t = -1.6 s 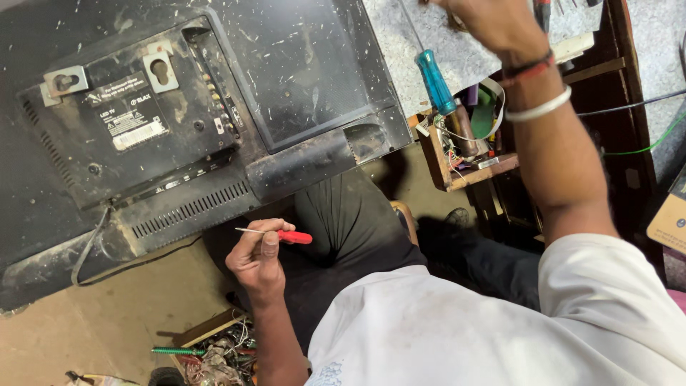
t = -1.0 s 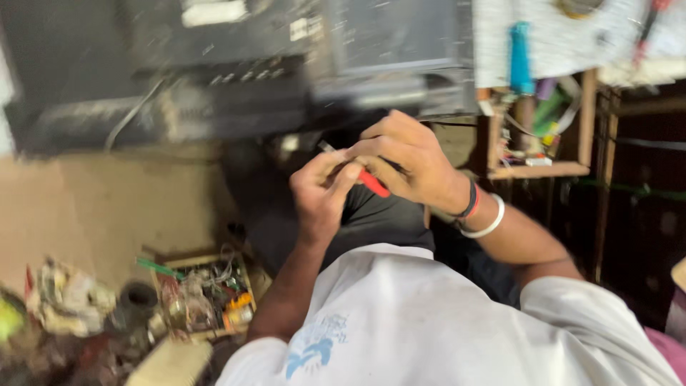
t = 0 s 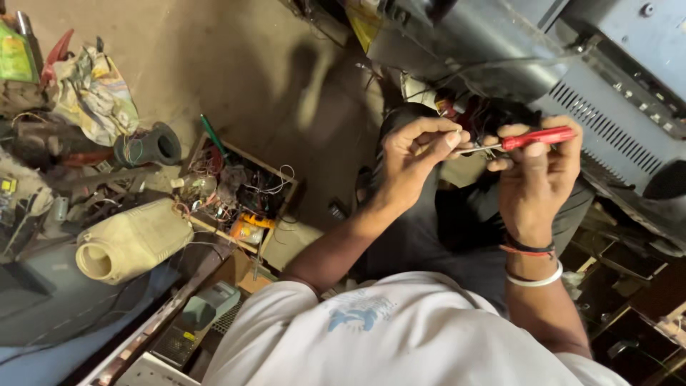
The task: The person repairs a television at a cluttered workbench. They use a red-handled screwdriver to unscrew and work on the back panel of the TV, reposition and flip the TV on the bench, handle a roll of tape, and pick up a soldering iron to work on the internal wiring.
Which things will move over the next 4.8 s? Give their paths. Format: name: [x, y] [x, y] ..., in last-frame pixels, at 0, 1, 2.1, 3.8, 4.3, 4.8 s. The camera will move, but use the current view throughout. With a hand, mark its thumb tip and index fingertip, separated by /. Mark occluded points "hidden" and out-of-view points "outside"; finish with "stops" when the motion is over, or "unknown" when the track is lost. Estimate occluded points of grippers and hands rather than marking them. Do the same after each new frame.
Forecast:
red-handled screwdriver: [520, 140] [595, 182] [590, 217] hidden hidden [644, 27]
left hand: [451, 138]/[457, 128] [497, 175]/[503, 164] [515, 200]/[529, 191] [392, 28]/[379, 29] [392, 37]/[390, 33] [335, 69]/[334, 58]
right hand: [534, 142]/[552, 123] [597, 187]/[648, 176] [574, 222]/[629, 204] unknown

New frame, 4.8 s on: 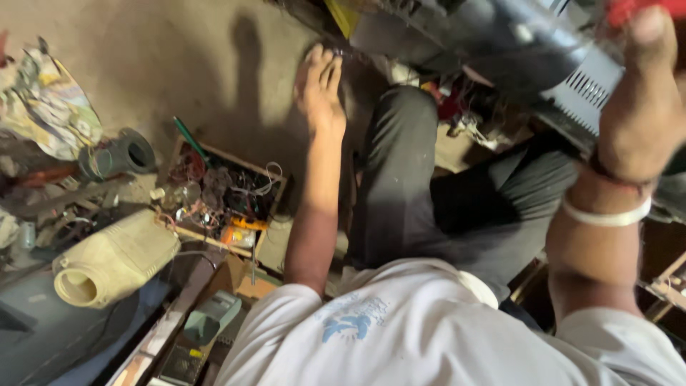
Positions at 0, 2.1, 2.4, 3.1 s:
red-handled screwdriver: [632, 9] [605, 165] [616, 161] [609, 165]
right hand: [616, 41]/[651, 14] [603, 167]/[639, 159] [618, 162]/[650, 153] [611, 172]/[642, 158]

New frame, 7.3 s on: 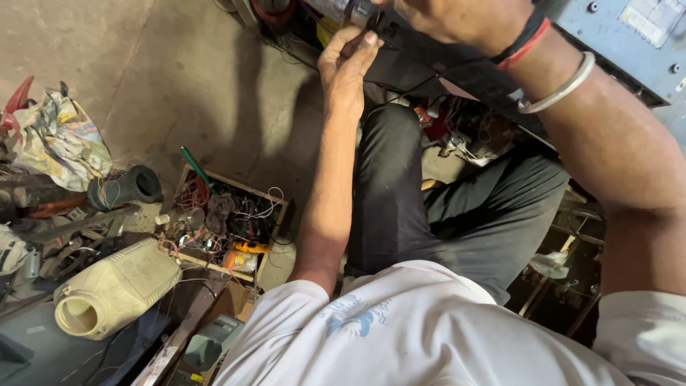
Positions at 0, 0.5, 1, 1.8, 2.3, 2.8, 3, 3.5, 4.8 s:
black flat-screen television: [622, 48] [622, 48] [622, 48] [622, 48] [604, 19] [646, 20] [650, 22] [657, 28] outside
left hand: [371, 39]/[365, 31] [371, 36]/[367, 30] [369, 37]/[365, 27] [364, 36]/[360, 22] [322, 16]/[319, 41] [357, 44]/[349, 56] [346, 46]/[346, 44] outside outside

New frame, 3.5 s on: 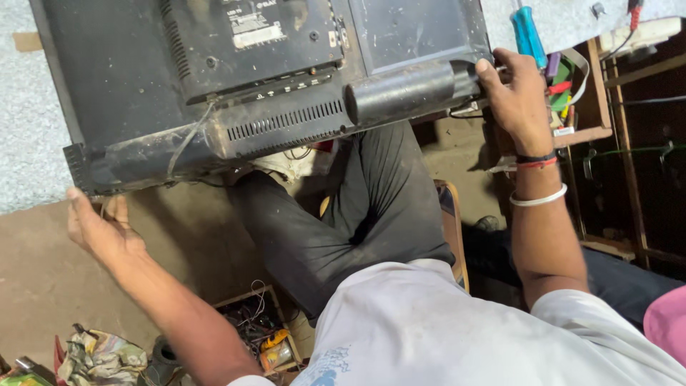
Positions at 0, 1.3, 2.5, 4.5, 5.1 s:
black flat-screen television: [252, 38] [239, 17] [229, 6] hidden hidden
left hand: [66, 194]/[82, 188] [90, 167]/[106, 177] [89, 142]/[130, 154] unknown
right hand: [476, 68]/[497, 52] [458, 113]/[486, 89] [428, 73]/[476, 66] [136, 69]/[115, 101] outside

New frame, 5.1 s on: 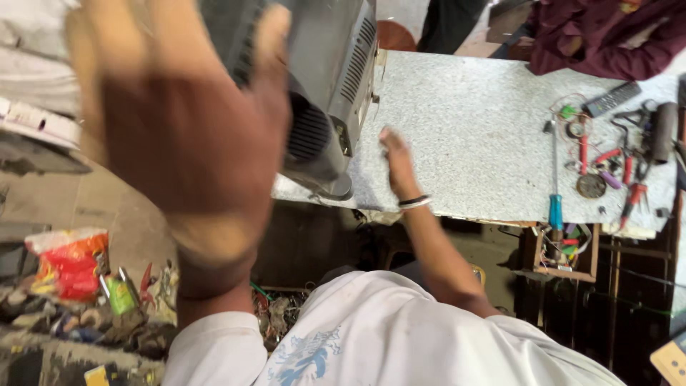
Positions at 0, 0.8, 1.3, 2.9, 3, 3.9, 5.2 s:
black flat-screen television: [316, 75] [480, 159] [401, 150] [380, 149] [381, 151] [376, 161] [379, 161]
left hand: [283, 40]/outside [333, 138]/[327, 135] [271, 133]/[273, 147] [263, 158]/[268, 161] [261, 156]/[263, 160] [517, 78]/[499, 88] [377, 41]/[381, 52]
right hand: [383, 131]/[384, 125] [666, 180]/[633, 181] [532, 173]/[515, 169] unknown

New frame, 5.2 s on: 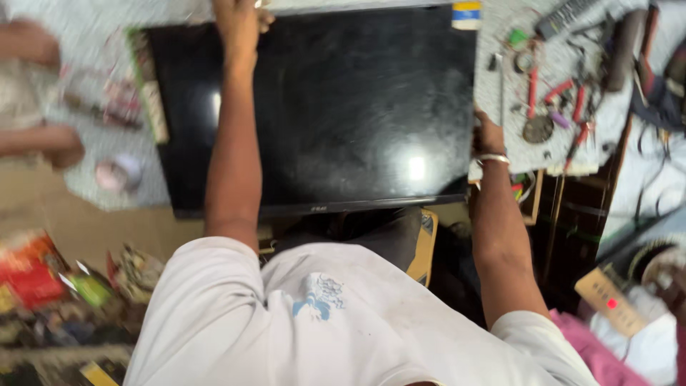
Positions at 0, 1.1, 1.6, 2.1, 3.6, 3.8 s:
black flat-screen television: [313, 110] hidden hidden [341, 116] stops
tan-topped stool: [423, 247] [423, 247] [423, 247] [423, 247] [387, 244] [389, 249]
right hand: [474, 99]/[477, 126] [484, 233]/[478, 230] [478, 229]/[473, 226] [470, 226]/[464, 224] [377, 236]/[376, 234] [404, 239]/[402, 235]

